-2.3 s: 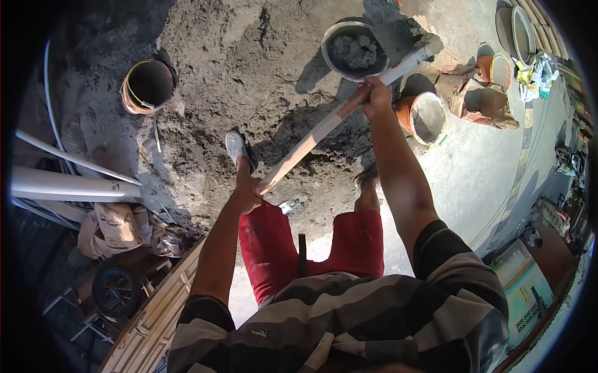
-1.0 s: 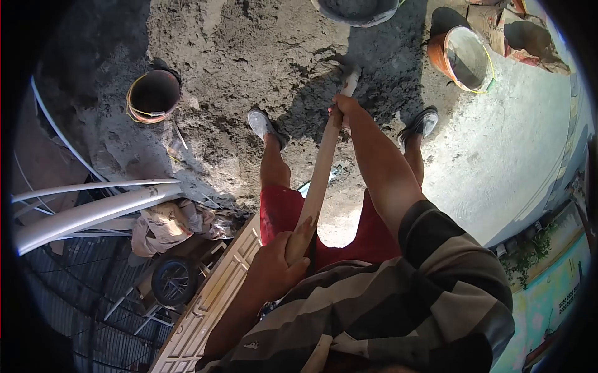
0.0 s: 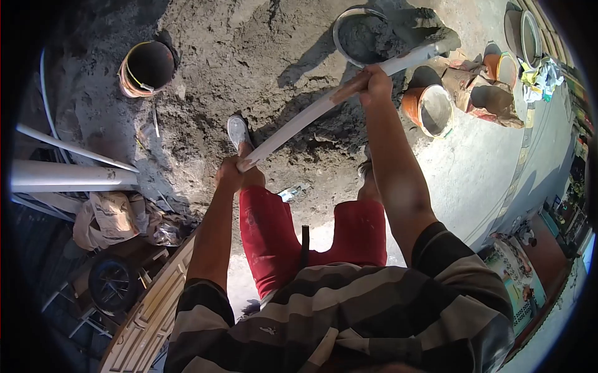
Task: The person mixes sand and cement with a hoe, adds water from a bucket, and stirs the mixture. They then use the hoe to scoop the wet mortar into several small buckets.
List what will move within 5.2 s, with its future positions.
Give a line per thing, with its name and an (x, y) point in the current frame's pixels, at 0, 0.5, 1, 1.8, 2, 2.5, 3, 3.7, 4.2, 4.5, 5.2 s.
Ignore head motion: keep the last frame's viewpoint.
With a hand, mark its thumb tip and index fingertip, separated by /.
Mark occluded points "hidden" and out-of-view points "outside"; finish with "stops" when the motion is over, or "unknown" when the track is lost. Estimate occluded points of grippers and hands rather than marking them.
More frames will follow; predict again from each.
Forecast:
wooden-handled hoe: (344, 92) (379, 150) (365, 165) (380, 170) (376, 164) (391, 181) (374, 173) (390, 190) (402, 190) (412, 181) (353, 183)
left hand: (242, 173)/(237, 161) (290, 251)/(286, 239) (322, 242)/(314, 228) (334, 243)/(330, 233) (330, 238)/(327, 231) (378, 219)/(375, 213) (339, 238)/(344, 223) (344, 239)/(352, 222) (345, 239)/(358, 221) (362, 230)/(372, 214) (312, 248)/(312, 231)
right hand: (369, 69)/(368, 70) (395, 119)/(394, 120) (373, 137)/(380, 145) (389, 145)/(395, 149) (378, 140)/(382, 142) (413, 198)/(412, 193) (361, 167)/(372, 165) (377, 186)/(378, 189) (389, 183)/(389, 186) (398, 177)/(397, 179) (333, 177)/(340, 183)

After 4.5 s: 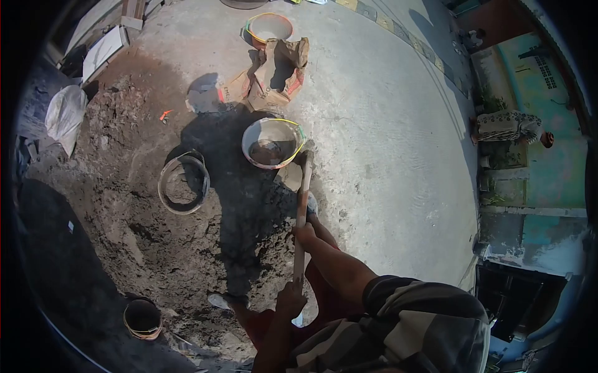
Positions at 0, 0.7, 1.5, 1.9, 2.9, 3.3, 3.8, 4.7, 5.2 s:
wooden-handled hoe: (301, 219) (272, 274) (273, 273) (260, 279) (234, 292) (253, 273) (262, 246) (249, 253) (219, 280)
left hand: (303, 298)/(297, 281) (275, 344)/(266, 335) (248, 356)/(245, 351) (248, 346)/(240, 341) (233, 356)/(227, 351) (256, 347)/(242, 311) (234, 355)/(227, 321) (269, 356)/(261, 349) (235, 352)/(226, 345)
right hand: (292, 229)/(299, 227) (267, 278)/(281, 272) (272, 256)/(274, 255) (266, 253)/(271, 256) (237, 262)/(243, 263) (249, 241)/(252, 243) (275, 178)/(277, 179) (245, 233)/(248, 231) (216, 248)/(222, 247)

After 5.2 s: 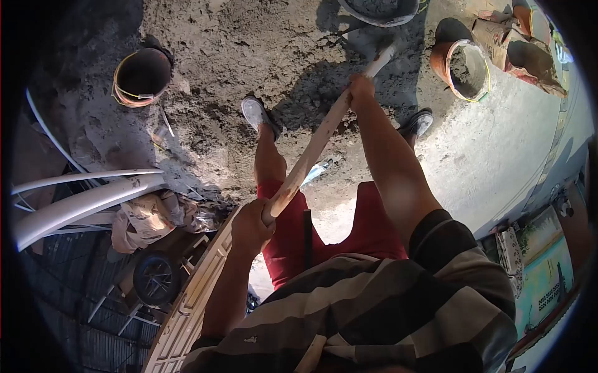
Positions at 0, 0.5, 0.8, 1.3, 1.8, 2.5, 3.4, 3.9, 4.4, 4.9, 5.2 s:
wooden-handled hoe: (335, 117) (344, 146) (444, 193) (475, 146) (469, 159) (367, 136) (478, 211) (466, 151) (323, 174) (200, 169) (203, 166)
left hand: (274, 221)/(268, 203) (359, 270)/(338, 233) (454, 347)/(476, 303) (328, 200)/(337, 177) (366, 233)/(367, 215) (332, 245)/(323, 230) (363, 338)/(384, 305) (329, 187)/(329, 179) (275, 302)/(269, 294) (188, 272)/(180, 262) (161, 259)/(152, 246)
right hand: (352, 77)/(354, 80) (330, 96)/(331, 98) (417, 104)/(413, 107) (477, 108)/(476, 109) (486, 131)/(486, 132) (368, 102)/(371, 105) (488, 158)/(483, 155) (468, 131)/(469, 132) (326, 141)/(328, 137) (154, 119)/(165, 101) (135, 109)/(140, 90)

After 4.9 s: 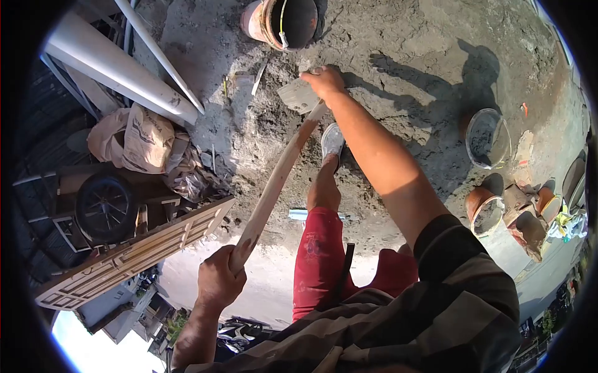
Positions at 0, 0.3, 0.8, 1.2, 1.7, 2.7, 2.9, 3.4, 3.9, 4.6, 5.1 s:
wooden-handled hoe: (290, 159) (293, 158) (283, 141) (295, 109) (296, 98) (313, 101) (325, 96) (303, 82) stops
faded orange cement-stained bucket: (278, 21) (275, 25) (313, 35) (466, 193) (467, 217) (494, 270) (502, 311) (491, 368) (506, 335) (512, 317) (506, 245)
bright orange bucket: (293, 20) (291, 21) (337, 28) (481, 209) (472, 228) (496, 270) (501, 311) (491, 370) (496, 371) (509, 326) (515, 351)
left hand: (240, 269)/(235, 252) (232, 243)/(220, 216) (244, 236)/(232, 203) (303, 224)/(300, 188) (300, 205)/(298, 178) (348, 213)/(341, 197) (348, 216)/(346, 198) (517, 322)/(513, 300) (531, 329)/(525, 319) (507, 343)/(505, 336) (528, 267)/(521, 249)
right hand: (301, 76)/(318, 71) (261, 38)/(283, 28) (319, 33)/(331, 31) (462, 232)/(469, 229) (471, 218)/(473, 221) (511, 298)/(505, 298) (516, 342)/(511, 340) outside outside (517, 349)/(519, 338) outside

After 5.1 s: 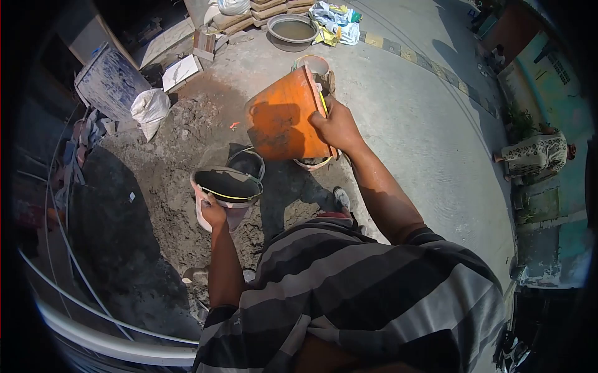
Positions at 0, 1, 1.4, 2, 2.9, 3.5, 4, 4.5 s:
wooden-handled hoe: (196, 294) (196, 294) (196, 294) (211, 289) (301, 272) (306, 259) (301, 244) (306, 214)
faded orange cement-stained bucket: (225, 198) (284, 183) stops
bright orange bucket: (292, 117) (353, 164) (347, 168) stops
left hand: (208, 192)/(209, 197) (276, 198)/(275, 200) (270, 196)/(265, 198) (213, 291)/(211, 295) (325, 313)/(317, 313) (323, 285)/(327, 288) (285, 262)/(279, 260) (286, 287)/(272, 260)
right hand: (315, 116)/(321, 111) (358, 167)/(363, 167) (341, 181)/(345, 178) (319, 192)/(322, 189) (279, 277)/(282, 274) (294, 259)/(290, 252) (272, 246)/(275, 247) (275, 200)/(276, 201)

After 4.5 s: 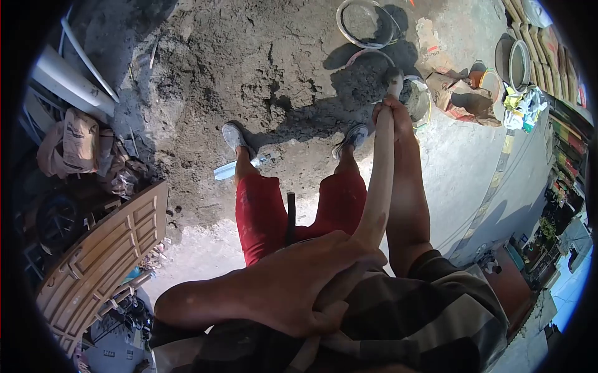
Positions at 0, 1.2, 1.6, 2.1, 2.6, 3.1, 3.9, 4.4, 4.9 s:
wooden-handled hoe: (383, 159) (270, 96) (263, 134) (318, 127) (388, 150) (341, 129) (327, 164) (326, 182) (335, 152)
left hand: (346, 305)/(378, 241) (258, 179)/(251, 169) (262, 215)/(253, 203) (326, 203)/(320, 160) (315, 290)/(334, 236) (247, 174)/(243, 164) (282, 207)/(283, 193) (345, 226)/(346, 191) (211, 235)/(229, 199)
right hand: (383, 100)/(380, 101) (263, 63)/(267, 64) (251, 111)/(260, 109) (290, 94)/(290, 97) (387, 93)/(383, 96) (349, 116)/(355, 116) (341, 144)/(340, 147) (333, 146)/(330, 147) (359, 127)/(357, 128)

